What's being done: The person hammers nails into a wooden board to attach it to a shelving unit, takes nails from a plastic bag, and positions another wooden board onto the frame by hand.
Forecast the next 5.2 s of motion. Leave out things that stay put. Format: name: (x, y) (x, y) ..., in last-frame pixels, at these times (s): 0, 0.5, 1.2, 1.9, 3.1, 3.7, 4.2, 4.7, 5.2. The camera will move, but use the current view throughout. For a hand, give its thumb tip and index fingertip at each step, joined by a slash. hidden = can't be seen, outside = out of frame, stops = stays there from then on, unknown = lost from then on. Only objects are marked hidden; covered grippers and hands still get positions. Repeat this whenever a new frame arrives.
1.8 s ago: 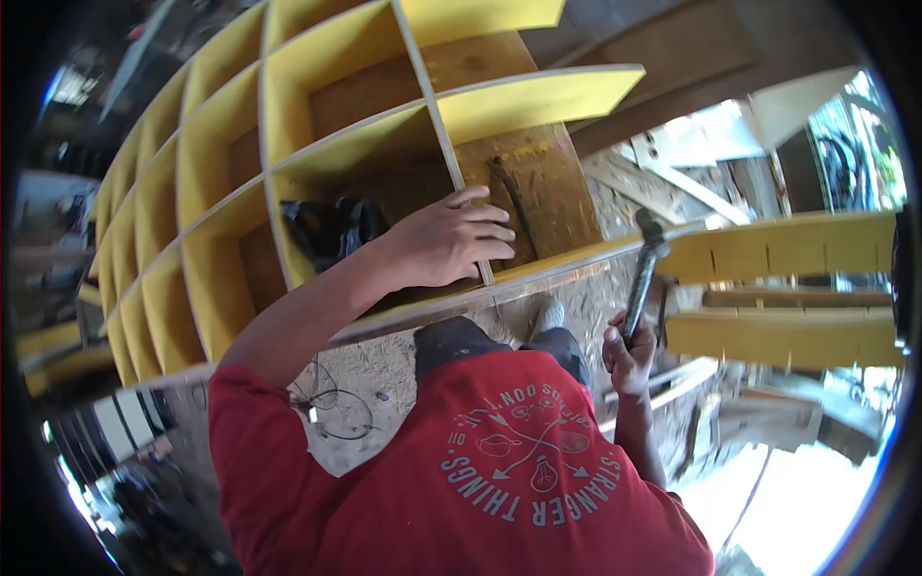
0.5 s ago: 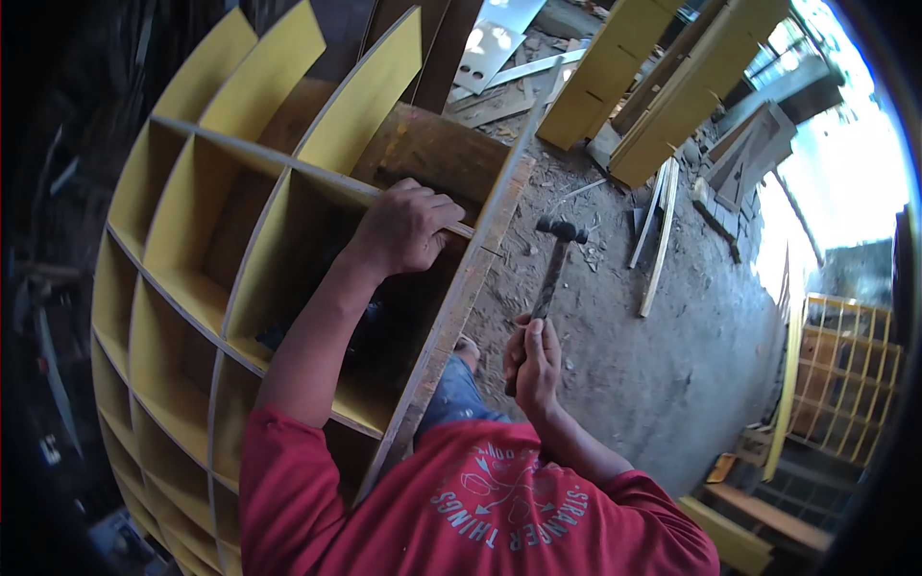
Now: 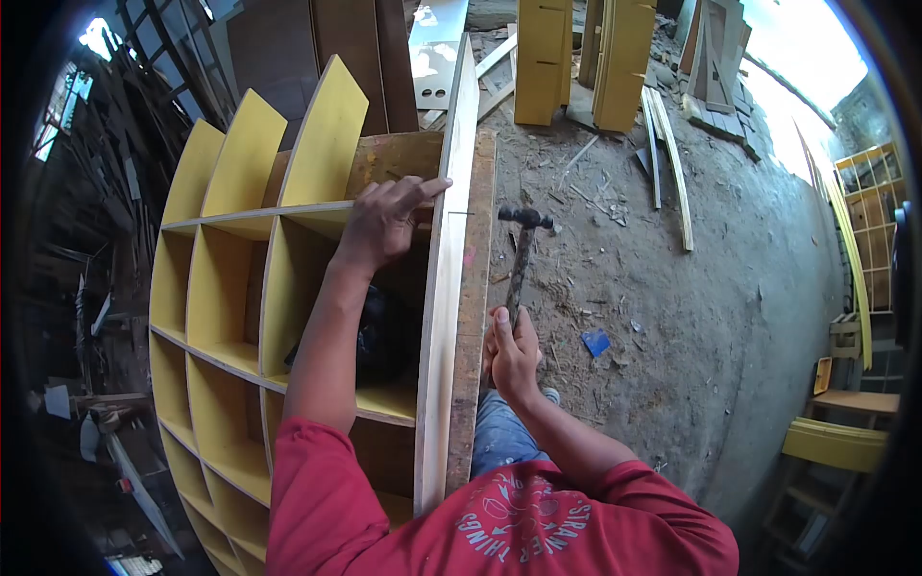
ball-peen hammer: (520, 266) (546, 282) (491, 270) (508, 265) (481, 277) (481, 271) (510, 272) (476, 274) (508, 281)
left hand: (410, 208)/(445, 180) (403, 210)/(445, 181) (410, 208)/(446, 178) (407, 210)/(445, 178) (411, 211)/(443, 177) (411, 210)/(420, 196) stops
right hand: (506, 309)/(492, 317) (509, 311)/(497, 316) (500, 308)/(485, 312) (495, 305)/(485, 312) (464, 314)/(460, 323) (476, 310)/(473, 313) (494, 313)/(488, 327) (457, 315)/(459, 323) (477, 306)/(473, 315)

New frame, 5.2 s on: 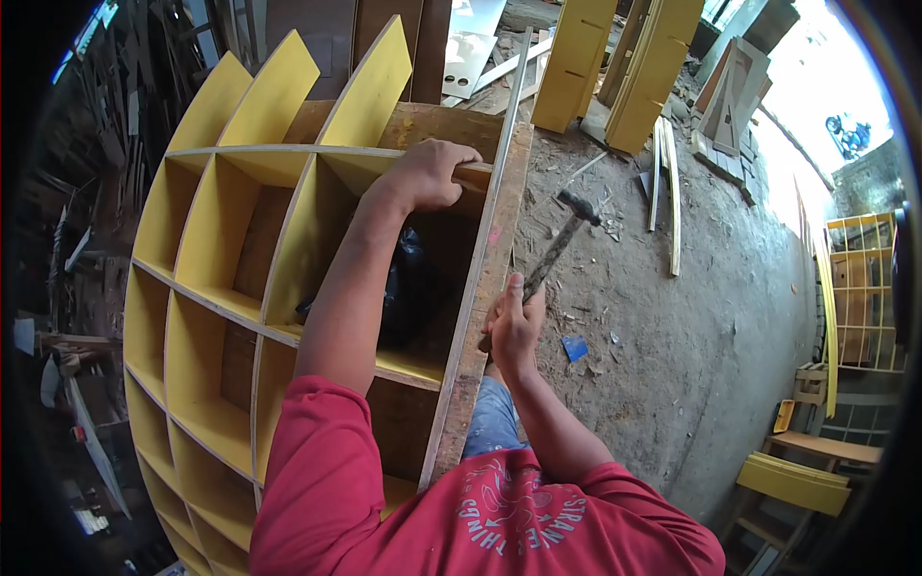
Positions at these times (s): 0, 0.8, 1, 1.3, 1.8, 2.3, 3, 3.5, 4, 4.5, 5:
ball-peen hammer: (552, 256) (524, 240) (520, 237) (555, 219) (592, 100) outside (440, 6) (444, 7) (438, 2) (569, 139) (571, 171)
left hand: (455, 182)/(477, 166) (454, 174)/(475, 159) (457, 174)/(476, 159) (460, 177)/(472, 160) (468, 176)/(468, 158) (423, 116)/(420, 121) (410, 129)/(413, 134) (392, 169)/(387, 174) (517, 235)/(510, 239) (506, 212)/(503, 217) (505, 209)/(501, 216)
right hand: (518, 276)/(511, 285) (507, 279)/(503, 289) (499, 283)/(501, 289) (541, 258)/(540, 269) (582, 126)/(581, 139) (485, 12)/(474, 9) (463, 34)/(453, 33) (463, 37)/(454, 34) (459, 25)/(459, 30) (589, 112)/(569, 111) (587, 149)/(568, 152)

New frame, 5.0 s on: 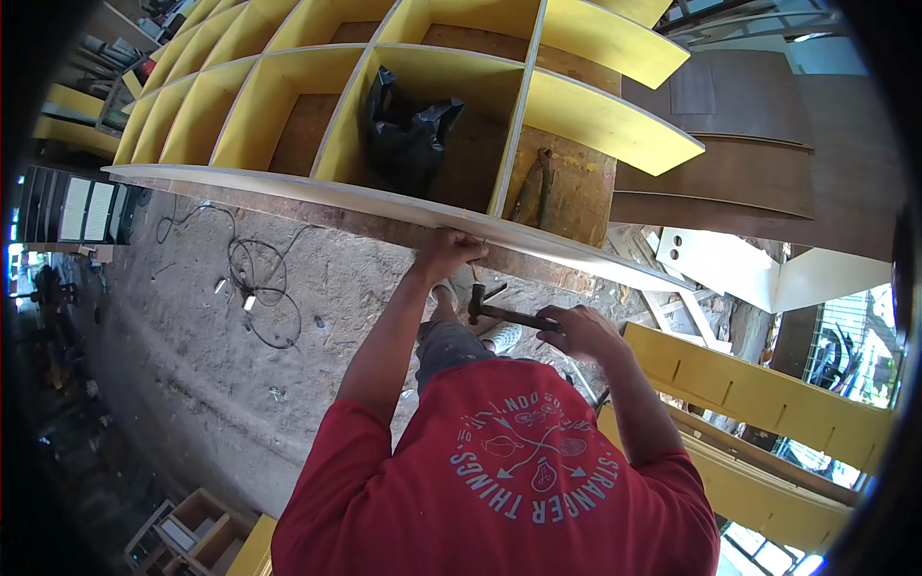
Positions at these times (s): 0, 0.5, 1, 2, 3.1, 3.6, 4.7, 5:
ball-peen hammer: (519, 318) (510, 315) (513, 295) (514, 295) (514, 288) (526, 346) (505, 327) (502, 324)
small steel nail: (474, 271) (472, 265) (471, 258) hidden (488, 248) (488, 248) (467, 273) (467, 273)
left hand: (485, 251)/(481, 249) (487, 247)/(484, 247) (485, 252)/(485, 245) (486, 248)/(486, 244) (426, 187)/(417, 193) (488, 254)/(481, 247) (486, 245)/(487, 248) (486, 245)/(487, 248)
right hand: (541, 337)/(542, 319) (535, 329)/(531, 314) (537, 310)/(531, 300) (540, 308)/(533, 298) (543, 307)/(534, 294) (546, 364)/(542, 351) (527, 343)/(523, 329) (526, 341)/(522, 325)

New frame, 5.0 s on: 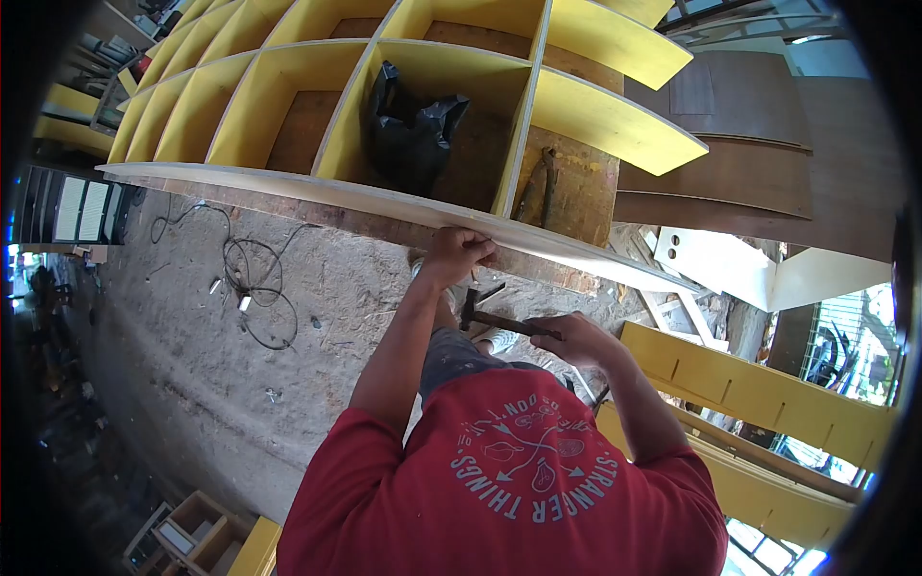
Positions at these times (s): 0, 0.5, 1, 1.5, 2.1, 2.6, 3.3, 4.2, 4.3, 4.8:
ball-peen hammer: (509, 325) (518, 304) (521, 315) (506, 339) (519, 358) (530, 289) (566, 334) (448, 292) (445, 283) (442, 287)
small steel nail: (473, 274) (477, 265) (488, 246) (488, 246) (488, 246) hidden hidden (495, 253) stops
left hand: (491, 245)/(492, 248) (492, 244)/(492, 249) (471, 237)/(472, 236) (427, 185)/(416, 193) (428, 184)/(418, 192) (424, 183)/(415, 192) (501, 256)/(518, 254) (489, 247)/(497, 245) stops
right hand: (533, 343)/(528, 326) (551, 317)/(541, 302) (557, 332)/(553, 315) (545, 349)/(535, 336) (559, 362)/(548, 349) (568, 317)/(557, 306) (546, 360)/(539, 359) (416, 282)/(408, 268) (413, 275)/(405, 261) (414, 274)/(406, 261)

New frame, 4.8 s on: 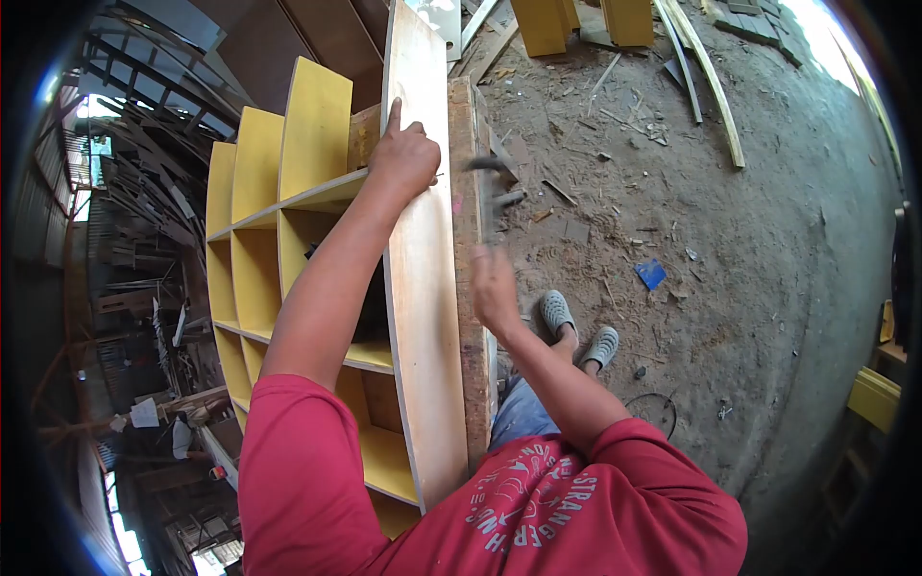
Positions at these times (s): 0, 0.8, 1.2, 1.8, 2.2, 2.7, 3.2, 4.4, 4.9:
ball-peen hammer: (487, 213) (605, 224) (569, 231) (446, 223) (431, 245) (394, 246) (446, 212) (397, 79) (337, 103)
left hand: (427, 176)/(424, 168) (343, 158)/(346, 169) (339, 157)/(342, 169) (337, 159)/(345, 169) (339, 162)/(347, 172) (339, 162)/(345, 176) (337, 160)/(347, 170) (324, 162)/(334, 148) (307, 167)/(313, 147)
right hand: (479, 246)/(476, 261) (578, 227)/(553, 241) (553, 233)/(530, 241) (476, 250)/(472, 273) (463, 261)/(463, 278) (430, 266)/(431, 281) (471, 238)/(475, 235) (441, 119)/(450, 72) (374, 99)/(367, 102)

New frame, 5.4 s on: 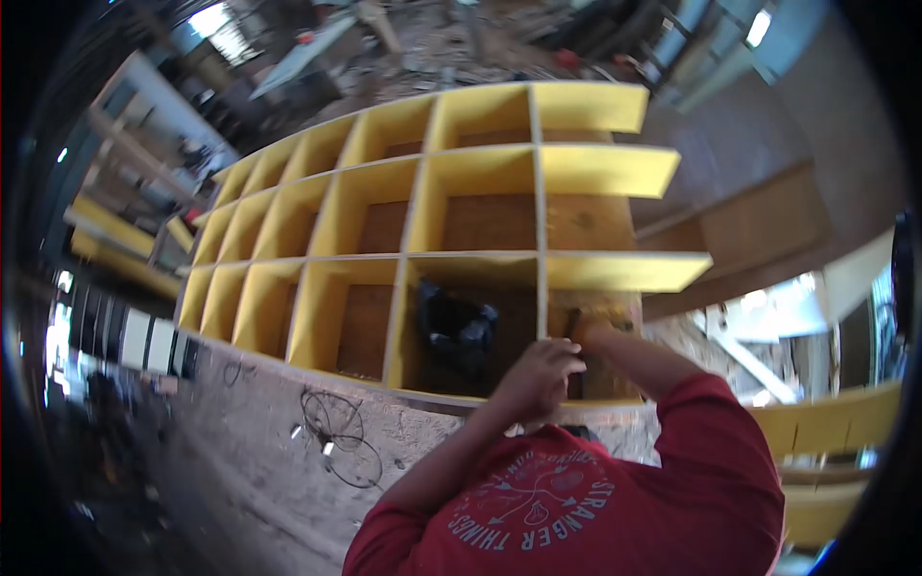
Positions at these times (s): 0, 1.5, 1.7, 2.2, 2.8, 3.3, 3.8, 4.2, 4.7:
dark metal pincers: (573, 353) (542, 440) (537, 439) (534, 438) (530, 438) (534, 439) (547, 435) (550, 434) (550, 425)
left hand: (563, 383)/(580, 366) (530, 392)/(549, 374) stops
right hand: (569, 352)/(579, 340) (530, 462)/(531, 455) (528, 457)/(527, 456) (525, 457)/(523, 455) (520, 457)/(519, 453) (523, 455)/(522, 454) (536, 458)/(539, 461) (543, 455)/(542, 456) (547, 452)/(550, 455)

